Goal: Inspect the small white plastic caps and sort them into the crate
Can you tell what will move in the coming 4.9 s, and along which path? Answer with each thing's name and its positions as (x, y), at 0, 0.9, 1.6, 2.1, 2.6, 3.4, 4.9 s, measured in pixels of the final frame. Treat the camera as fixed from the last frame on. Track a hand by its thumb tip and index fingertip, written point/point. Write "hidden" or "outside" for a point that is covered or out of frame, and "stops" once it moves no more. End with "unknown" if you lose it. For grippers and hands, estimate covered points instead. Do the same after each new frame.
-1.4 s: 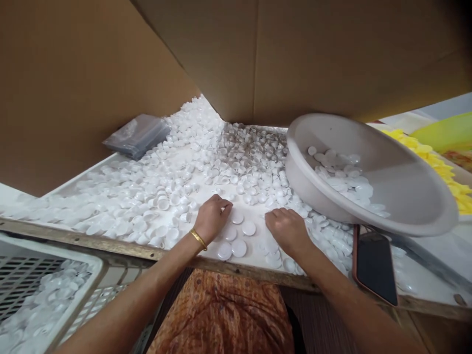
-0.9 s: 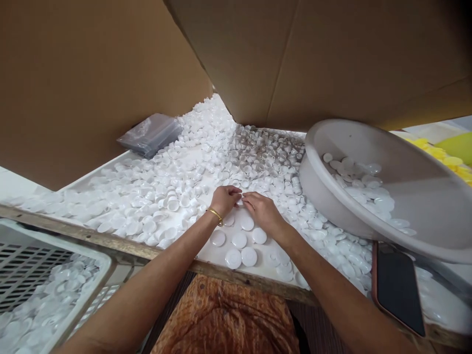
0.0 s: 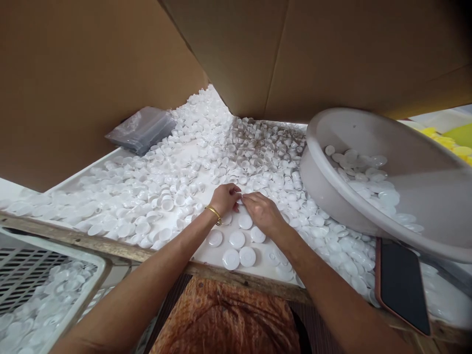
handful of white plastic caps: (237, 240) (237, 240) (237, 240) (237, 240) (237, 240) (237, 240) (239, 227)
small white plastic cap: (241, 196) (239, 197) (235, 213) hidden hidden hidden hidden
small white plastic cap: hidden hidden hidden (223, 189) (215, 184) (215, 186) hidden
left hand: (239, 196)/(242, 195) (242, 198)/(244, 195) (235, 208)/(238, 205) (218, 182)/(222, 185) (212, 186)/(215, 185) (211, 194)/(217, 185) (241, 243)/(235, 211)
right hand: (246, 202)/(240, 203) (246, 203)/(242, 209) (284, 260)/(283, 253) (231, 192)/(222, 189) (220, 191)/(213, 189) (224, 196)/(215, 188) (240, 230)/(240, 212)

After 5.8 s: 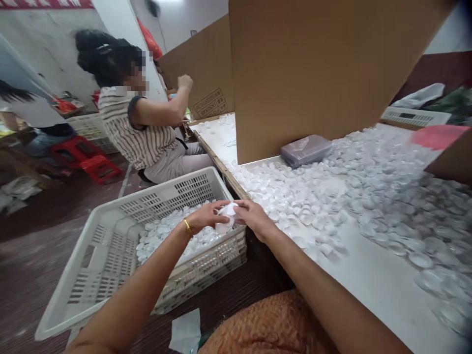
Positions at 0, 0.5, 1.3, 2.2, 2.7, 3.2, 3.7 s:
brown cardboard sheet: (454, 162) (454, 162) (454, 162) (454, 162) outside hidden hidden
left hand: (232, 221)/(233, 206) (216, 207)/(219, 203) (364, 261)/(371, 245) (395, 248)/(393, 243) (382, 245)/(386, 246) (380, 242)/(388, 248) (377, 226)/(388, 233)
right hand: (235, 207)/(232, 203) (254, 224)/(250, 218) outside (455, 293)/(458, 275) unknown

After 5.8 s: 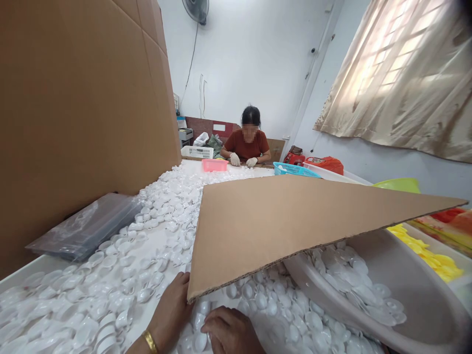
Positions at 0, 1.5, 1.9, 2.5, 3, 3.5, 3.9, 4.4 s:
brown cardboard sheet: (295, 218) (295, 218) (295, 218) (295, 218) (315, 206) (287, 195) (288, 196) (288, 200)
left hand: (194, 288)/(197, 299) (211, 304)/(217, 289) (217, 305)/(220, 299) (218, 308)/(219, 302) (194, 226)/(197, 218) (191, 196)/(188, 189) (192, 211)/(180, 193) (198, 222)/(185, 203)
right hand: (215, 336)/(203, 335) (241, 304)/(233, 295) (243, 310)/(234, 301) (240, 316)/(236, 309) (238, 319)/(235, 309) (238, 314)/(234, 304) stops

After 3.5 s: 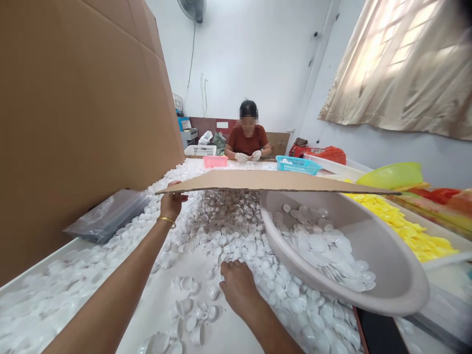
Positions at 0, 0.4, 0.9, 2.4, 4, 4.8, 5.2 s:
brown cardboard sheet: (269, 182) (269, 183) (268, 186) (251, 172) (348, 112) (379, 214) (402, 198)
large grey plastic basin: (341, 248) (341, 248) (341, 248) (316, 212) stops
left hand: (182, 187)/(181, 181) (184, 199)/(174, 184) (187, 207)/(177, 192) (184, 191)/(181, 188) (218, 173)/(205, 143) (153, 344)/(162, 323) unknown
right hand: (224, 282)/(221, 274) (225, 282)/(221, 273) (221, 280)/(221, 274) (309, 237)/(305, 227) outside (390, 213)/(391, 207) (394, 211)/(400, 202)

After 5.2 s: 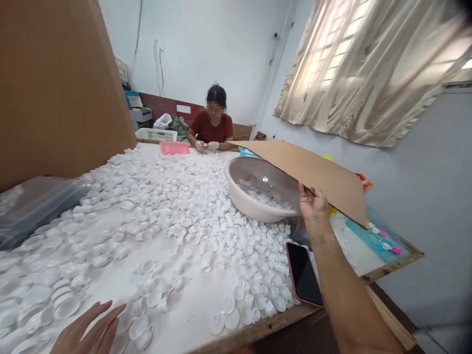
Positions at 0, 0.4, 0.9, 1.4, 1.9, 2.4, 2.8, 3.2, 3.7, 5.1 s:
brown cardboard sheet: (310, 172) (320, 142) (351, 165) (337, 184) (272, 170) stops
right hand: (311, 186)/(315, 179) (312, 155)/(315, 155) (321, 172)/(321, 174) (321, 191)/(319, 183) (304, 189)/(309, 188) (180, 298)/(173, 289) (189, 290)/(187, 281) (175, 272)/(166, 259) (175, 279)/(173, 273) (208, 243)/(204, 244)

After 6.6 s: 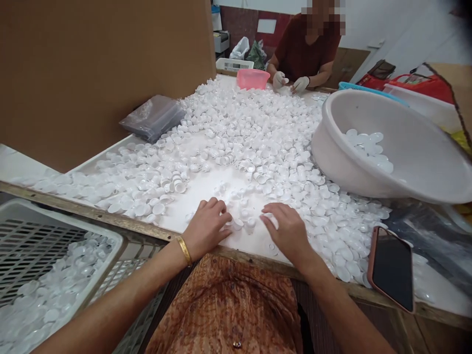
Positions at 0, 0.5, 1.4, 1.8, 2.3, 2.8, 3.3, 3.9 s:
left hand: (230, 227)/(229, 223) (232, 211)/(228, 219) (209, 203)/(209, 207) (201, 227)/(205, 223) (210, 229)/(214, 233) (204, 215)/(206, 207) (207, 215)/(207, 226) (193, 204)/(193, 201)
right hand: (261, 217)/(260, 213) (250, 234)/(249, 242) (237, 239)/(234, 233) (217, 232)/(219, 225) (238, 220)/(233, 220) (220, 220)/(220, 211) (226, 222)/(219, 220) (209, 202)/(209, 202)

